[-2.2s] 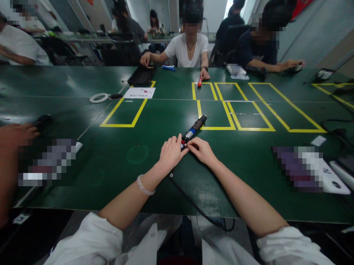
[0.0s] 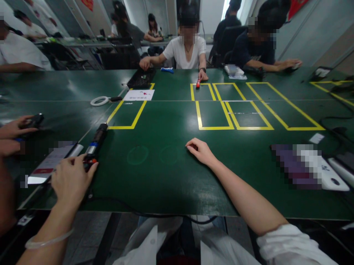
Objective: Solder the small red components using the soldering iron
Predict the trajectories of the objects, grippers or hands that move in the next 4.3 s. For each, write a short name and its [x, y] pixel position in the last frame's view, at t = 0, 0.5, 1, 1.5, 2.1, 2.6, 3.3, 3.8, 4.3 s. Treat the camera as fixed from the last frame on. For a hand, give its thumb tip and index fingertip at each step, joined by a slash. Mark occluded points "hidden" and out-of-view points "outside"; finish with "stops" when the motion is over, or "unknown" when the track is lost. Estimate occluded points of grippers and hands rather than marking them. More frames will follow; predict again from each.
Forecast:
small red component: [93, 160] [97, 152] [185, 142] [185, 148] [185, 146] [186, 145] [185, 145] stops
left hand: [95, 162]/[85, 157] [103, 155]/[99, 152] [185, 144]/[184, 141] [185, 148]/[184, 145] [184, 149]/[185, 146] [184, 150]/[187, 146] [184, 147]/[185, 145] [129, 145]/[124, 137] unknown

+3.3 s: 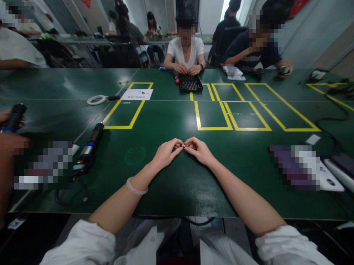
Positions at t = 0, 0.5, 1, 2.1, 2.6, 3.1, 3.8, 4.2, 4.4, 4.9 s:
black and blue corded electric tool: [90, 146] [90, 146] hidden [174, 132] [186, 133] [186, 134] [184, 133] [149, 136] [124, 139] [88, 146]
small red component: [184, 146] [183, 147] [183, 148] [182, 148] [185, 147] [184, 147] [179, 146] [143, 150] [120, 155] [87, 162]
left hand: [183, 148]/[184, 145] [126, 146]/[122, 137] unknown

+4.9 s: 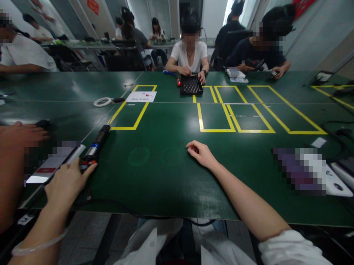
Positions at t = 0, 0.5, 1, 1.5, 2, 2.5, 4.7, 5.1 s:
black and blue corded electric tool: [95, 146] [97, 146] [97, 146] [97, 146] [97, 146] [97, 146] [110, 142] [158, 136]
small red component: [93, 161] [91, 160] [162, 142] [186, 150] stops
left hand: [94, 163]/[81, 161] [94, 161]/[88, 164] [161, 145]/[162, 142] [186, 151]/[188, 143] [186, 150]/[185, 149] [186, 152]/[186, 147] [110, 161]/[103, 157] [155, 153]/[151, 146]

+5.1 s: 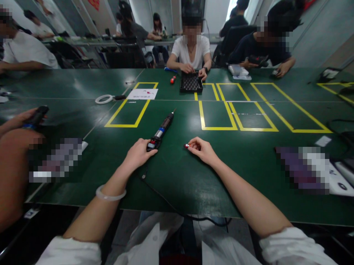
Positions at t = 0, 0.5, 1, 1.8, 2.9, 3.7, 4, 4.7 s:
black and blue corded electric tool: [160, 133] [193, 133] [193, 133] [193, 132] [115, 139] [106, 140] stops
small red component: [186, 146] [191, 146] [190, 146] [188, 144] [109, 155] [98, 155] [104, 145] [187, 148]
left hand: [156, 150]/[152, 143] [186, 151]/[182, 142] [186, 151]/[182, 142] [188, 147]/[182, 141] [111, 156]/[101, 155] [101, 157]/[95, 157] [110, 148]/[108, 147] [187, 148]/[190, 141]

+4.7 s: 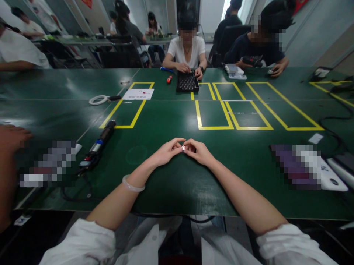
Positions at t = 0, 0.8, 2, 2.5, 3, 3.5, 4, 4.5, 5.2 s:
black and blue corded electric tool: [100, 142] [100, 142] [100, 142] [100, 142] [122, 138] [141, 135] [186, 133] stops
left hand: [183, 148]/[186, 141] [183, 150]/[183, 148] [180, 148]/[181, 143] [108, 156]/[99, 147] unknown

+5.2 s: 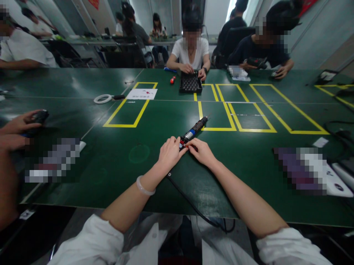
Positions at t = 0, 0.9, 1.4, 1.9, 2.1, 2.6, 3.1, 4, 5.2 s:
black and blue corded electric tool: [191, 134] [146, 136] [99, 142] [90, 146] stops
small red component: [186, 146] [140, 148] [95, 159] [87, 162] [86, 160] [137, 147] [185, 146] stops
left hand: [186, 148]/[181, 141] [142, 151]/[135, 145] [98, 159]/[87, 160] [90, 163]/[81, 161] [89, 163]/[82, 163] [138, 150]/[138, 147] [185, 147]/[187, 140] [185, 149]/[185, 147] [177, 146]/[177, 136]

